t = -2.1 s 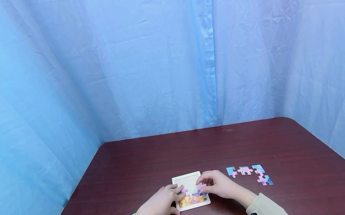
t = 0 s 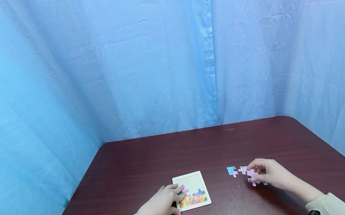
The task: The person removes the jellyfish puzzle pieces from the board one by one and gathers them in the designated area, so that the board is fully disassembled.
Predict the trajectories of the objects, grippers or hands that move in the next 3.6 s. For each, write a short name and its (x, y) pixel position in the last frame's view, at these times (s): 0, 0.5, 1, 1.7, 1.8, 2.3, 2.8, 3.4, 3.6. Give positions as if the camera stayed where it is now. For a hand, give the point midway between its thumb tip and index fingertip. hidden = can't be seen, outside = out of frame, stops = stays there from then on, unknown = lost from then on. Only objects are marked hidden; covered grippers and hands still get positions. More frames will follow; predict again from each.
left hand: (186, 203) (187, 204) (187, 203) (187, 203) (187, 203) (187, 203) (186, 202) (187, 199) (185, 191)
right hand: (250, 175) (250, 179) (248, 178) (250, 179) (249, 179) (250, 179) (241, 176) (222, 178) (215, 181)

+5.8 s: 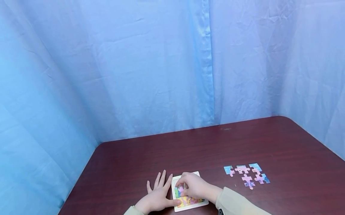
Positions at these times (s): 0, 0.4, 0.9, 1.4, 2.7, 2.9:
green and pink edge puzzle piece: (179, 191) (179, 191) (179, 191) (179, 191) (181, 188) (184, 182)
right hand: (181, 190) (181, 190) (181, 190) (181, 190) (180, 183) (183, 180)

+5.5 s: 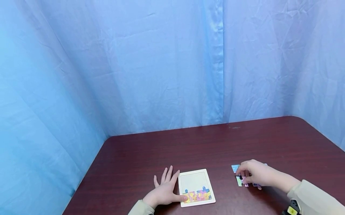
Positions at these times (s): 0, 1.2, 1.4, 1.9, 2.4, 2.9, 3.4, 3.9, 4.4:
right hand: (239, 178) (236, 178) (231, 181) (214, 188) (208, 189) stops

